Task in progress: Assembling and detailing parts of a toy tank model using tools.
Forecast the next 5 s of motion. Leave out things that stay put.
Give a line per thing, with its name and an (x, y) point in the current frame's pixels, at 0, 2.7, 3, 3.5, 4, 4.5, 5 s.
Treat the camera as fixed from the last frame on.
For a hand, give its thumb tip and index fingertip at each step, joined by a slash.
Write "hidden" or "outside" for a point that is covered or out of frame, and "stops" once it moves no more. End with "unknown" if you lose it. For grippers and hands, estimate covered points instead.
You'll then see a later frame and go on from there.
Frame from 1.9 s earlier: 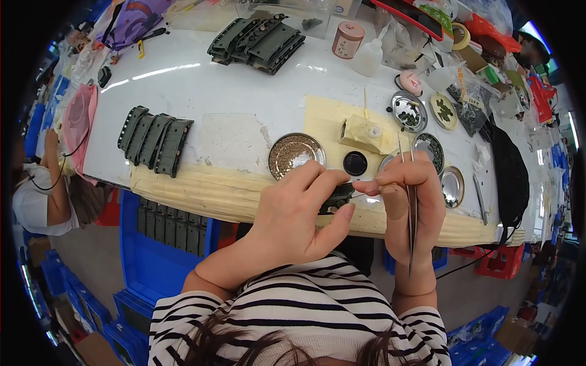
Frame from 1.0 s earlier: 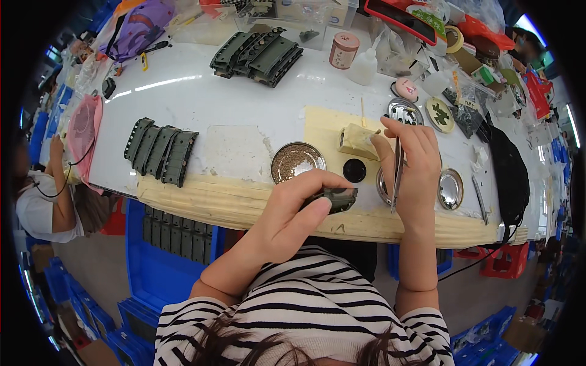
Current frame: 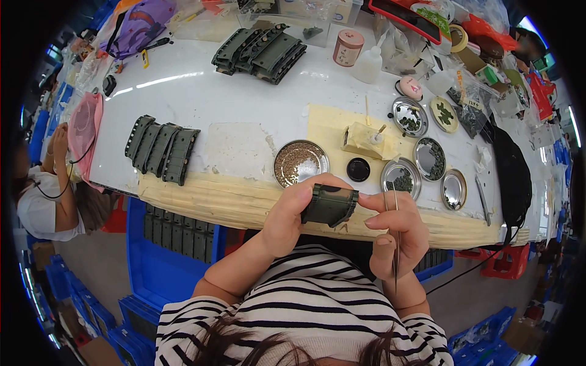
metal tweezers: (396, 233) (481, 235) (479, 228) (470, 232) (385, 243) (430, 225) (440, 183)
green toy tank hull: (263, 44) (263, 44) (263, 44) (268, 33) (324, 229) (305, 206) (315, 200)
right hand: (367, 234)/(371, 220) (500, 221)/(477, 200) (498, 230)/(473, 203) (483, 227)/(462, 207) (338, 258)/(373, 236) (410, 221)/(420, 191) (419, 170)/(415, 169)

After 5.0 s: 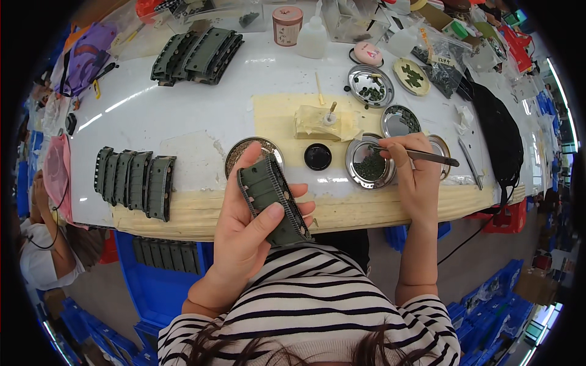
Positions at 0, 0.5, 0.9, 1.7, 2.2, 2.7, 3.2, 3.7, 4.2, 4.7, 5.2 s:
metal tweezers: (417, 155) (426, 167) (379, 222) (384, 207) (380, 214) (378, 216) (372, 238) (363, 246) (355, 251) (370, 228) (379, 194)
green toy tank hull: (273, 201) (283, 207) (304, 211) (306, 210) (292, 199) (289, 196) (293, 203) (295, 206) (298, 208) (290, 201) (287, 194)
left hand: (277, 206)/(265, 155) (280, 208)/(296, 206) (291, 193)/(309, 207) (293, 194)/(308, 215) (295, 198)/(311, 206) (298, 200)/(310, 203) (291, 193)/(306, 199) (283, 195)/(303, 195) (283, 196)/(310, 193) (288, 198)/(309, 192) (287, 191)/(311, 185)
right hand: (391, 144)/(386, 143) (393, 157)/(381, 155) (332, 221)/(321, 204) (344, 212)/(329, 201) (338, 213)/(324, 201) (331, 215)/(320, 201) (323, 230)/(316, 208) (321, 263)/(316, 220) (311, 263)/(306, 219) (330, 228)/(317, 205) (363, 189)/(330, 186)

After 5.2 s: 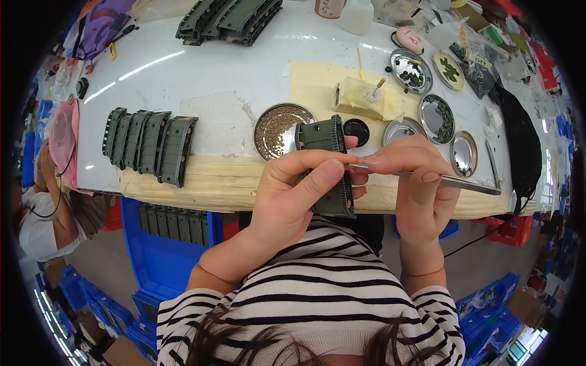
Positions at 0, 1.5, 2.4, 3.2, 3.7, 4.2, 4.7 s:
metal tweezers: (428, 178) (411, 149) (436, 176) (422, 180) (419, 179) (415, 189) (408, 217)
green toy tank hull: (326, 167) (275, 164) (280, 141) (292, 143) (289, 143) (289, 143) (300, 143)
left hand: (328, 162)/(352, 160) (261, 169)/(277, 117) (280, 136)/(286, 106) (287, 134)/(296, 110) (288, 134)/(294, 109) (294, 138)/(290, 109) (293, 136)/(308, 106)
right hand: (415, 170)/(377, 163) (375, 132)/(374, 131) (396, 159)/(385, 148) (374, 170)/(360, 156) (370, 168)/(359, 155) (371, 169)/(357, 158) (371, 217)/(364, 178)

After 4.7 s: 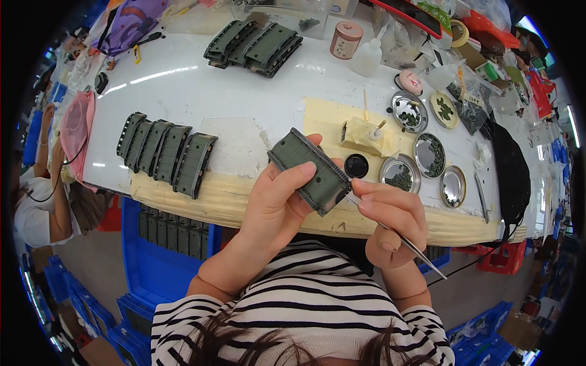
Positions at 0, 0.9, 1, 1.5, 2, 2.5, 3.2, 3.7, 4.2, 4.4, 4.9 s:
metal tweezers: (397, 236) (388, 242) (387, 242) (386, 242) (387, 242) (385, 244) (384, 245) (393, 248) (377, 249) (376, 248) (355, 182)
green toy tank hull: (309, 171) (310, 176) (309, 177) (307, 175) (308, 175) (308, 177) (308, 177) (301, 172) (300, 166) (301, 165) (242, 162)
left hand: (305, 165)/(318, 139) (306, 170)/(318, 142) (305, 169)/(315, 142) (303, 170)/(312, 139) (304, 169)/(312, 139) (304, 172)/(310, 140) (305, 173)/(311, 142) (245, 141)/(306, 143) (259, 138)/(308, 153) (259, 139)/(307, 152) (211, 147)/(236, 120)
right hand: (366, 235)/(363, 204) (357, 229)/(355, 207) (361, 231)/(354, 208) (362, 246)/(355, 208) (357, 254)/(356, 207) (365, 240)/(355, 205) (366, 240)/(356, 206) (364, 280)/(347, 217) (335, 228)/(329, 202) (335, 225)/(330, 200) (320, 181)/(319, 176)

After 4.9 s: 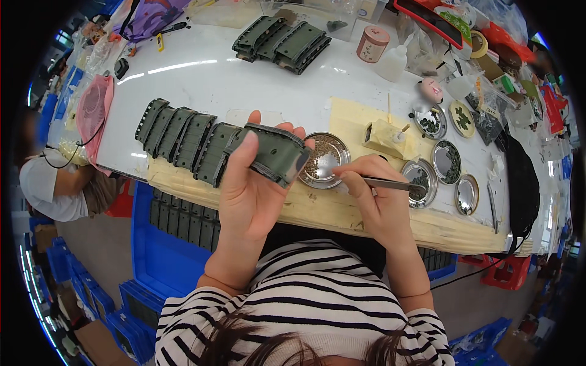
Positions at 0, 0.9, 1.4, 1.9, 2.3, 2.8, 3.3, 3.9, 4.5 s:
metal tweezers: (377, 182) (404, 179) (412, 193) (415, 205) (413, 206) (418, 196) (419, 189) (415, 190) (426, 236)
green toy tank hull: (270, 154) (300, 163) (336, 175) (334, 168) (332, 166) (336, 169) (321, 166) (313, 169) (322, 164)
left hand: (241, 136)/(265, 113) (292, 152)/(309, 152) (325, 160)/(339, 178) (335, 171)/(347, 178) (335, 169)/(348, 175) (338, 173)/(346, 154) (323, 175)/(323, 131) (307, 161)/(314, 137) (309, 152)/(322, 135)
right hand: (343, 179)/(343, 173) (373, 171)/(358, 166) (382, 184)/(366, 175) (372, 195)/(367, 177) (371, 194)/(365, 176) (394, 184)/(375, 175) (395, 170)/(392, 168) (391, 171)/(389, 168) (398, 220)/(386, 200)

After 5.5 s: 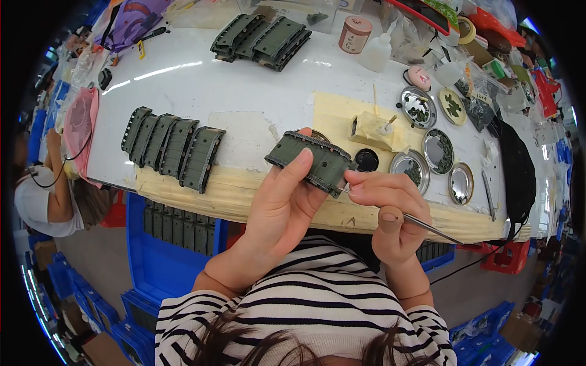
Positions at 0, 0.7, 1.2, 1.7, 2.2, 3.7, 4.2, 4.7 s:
metal tweezers: (403, 217) (386, 254) (387, 254) (385, 253) (415, 251) (422, 226) (435, 239) (452, 152)
green toy tank hull: (310, 163) (317, 167) (321, 168) (321, 168) (319, 160) (338, 154) (374, 247) (348, 214)
left hand: (296, 152)/(313, 134) (299, 157)/(317, 131) (303, 159)/(322, 131) (305, 158)/(324, 132) (295, 143)/(319, 123) (282, 132)/(324, 124) (338, 246)/(375, 199) (351, 232)/(362, 190)
right hand: (371, 205)/(356, 193) (345, 242)/(348, 214) (344, 252)/(348, 218) (345, 251)/(348, 218) (381, 267)/(378, 222) (383, 238)/(397, 198) (381, 281)/(421, 234) (446, 147)/(450, 142)

